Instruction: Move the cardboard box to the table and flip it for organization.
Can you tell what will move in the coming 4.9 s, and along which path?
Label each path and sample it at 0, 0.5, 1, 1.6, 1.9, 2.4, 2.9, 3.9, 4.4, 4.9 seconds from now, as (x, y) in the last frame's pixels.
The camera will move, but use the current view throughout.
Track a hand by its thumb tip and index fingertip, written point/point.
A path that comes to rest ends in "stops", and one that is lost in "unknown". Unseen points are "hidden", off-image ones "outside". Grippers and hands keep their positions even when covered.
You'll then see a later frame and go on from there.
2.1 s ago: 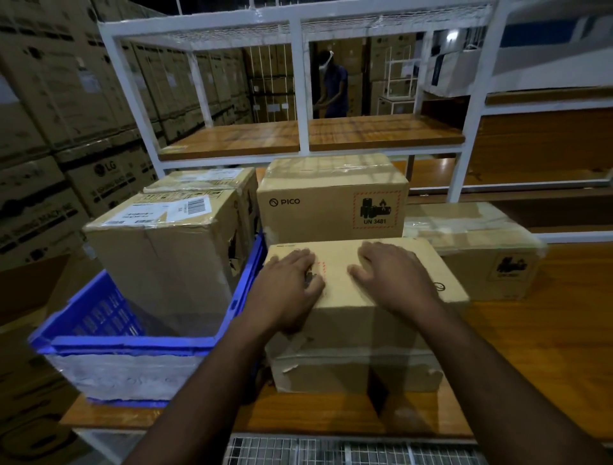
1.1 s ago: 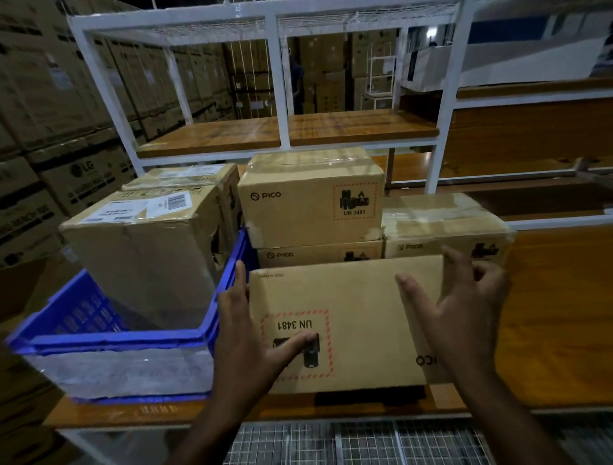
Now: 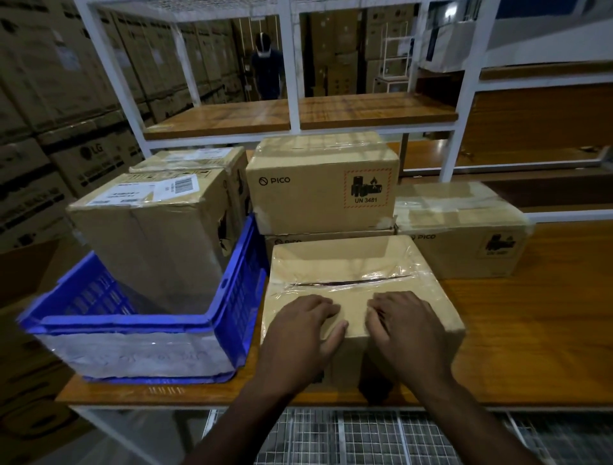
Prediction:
brown PICO cardboard box: (354, 309) (355, 309) (354, 309) (356, 304) (350, 297) (343, 305) (348, 300) (356, 307) (407, 276) (363, 284)
left hand: (347, 319)/(341, 300) (345, 301)/(333, 272) (333, 276)/(321, 259) (312, 282)/(262, 249) (304, 283)/(241, 254) (322, 279)/(282, 234) (342, 275)/(339, 247) (279, 283)/(272, 253) (294, 300)/(290, 280) (283, 266)/(262, 224)
right hand: (368, 314)/(366, 305) (358, 288)/(359, 270) (352, 270)/(352, 266) (393, 267)/(433, 244) (399, 274)/(474, 239) (388, 268)/(411, 233) (352, 263)/(351, 255) (434, 281)/(453, 273) (412, 216)/(424, 182) (304, 270)/(305, 228)

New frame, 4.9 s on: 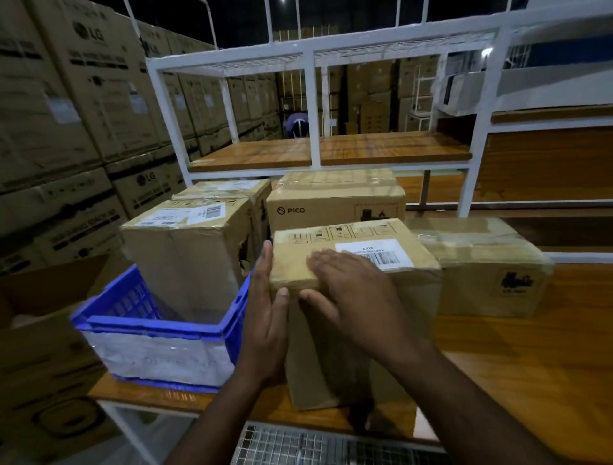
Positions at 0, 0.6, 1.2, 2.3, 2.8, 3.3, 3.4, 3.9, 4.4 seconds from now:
brown PICO cardboard box: (354, 307) (346, 302) (347, 305) (357, 326) (359, 332) (367, 349) (359, 331) (342, 300) (337, 290)
left hand: (284, 285)/(269, 247) (313, 272)/(316, 262) (300, 312)/(263, 269) (308, 374)/(292, 344) (281, 387)/(280, 353) (279, 374)/(263, 311) (288, 359)/(266, 301) (317, 284)/(321, 254) (339, 298)/(320, 237)
right hand: (301, 289)/(306, 253) (358, 264)/(365, 250) (405, 282)/(440, 250) (419, 358)/(436, 344) (437, 371)/(459, 341) (437, 326)/(487, 285) (422, 311)/(469, 274) (372, 278)/(372, 252) (349, 264)/(358, 240)

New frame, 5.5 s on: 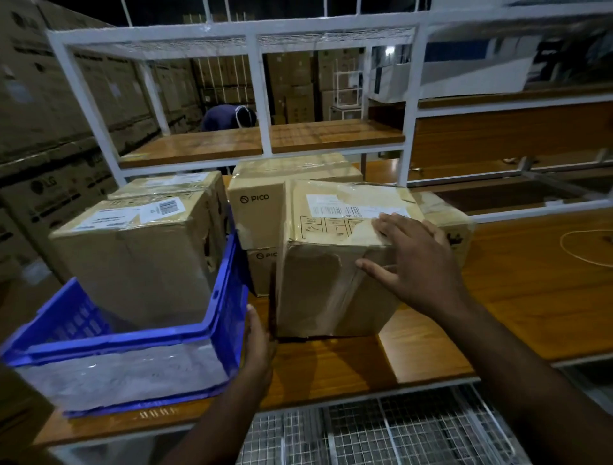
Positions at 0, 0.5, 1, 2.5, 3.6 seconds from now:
brown PICO cardboard box: (347, 257) (381, 269) (446, 281) (448, 190) (422, 182)
left hand: (251, 304)/(265, 311) (271, 274)/(291, 270) (371, 259)/(364, 249) (415, 196)/(385, 156) (393, 191)/(377, 162)
right hand: (359, 259)/(377, 217) (445, 246)/(461, 232) (514, 257)/(514, 269) (503, 156)/(518, 154) (434, 163)/(432, 157)

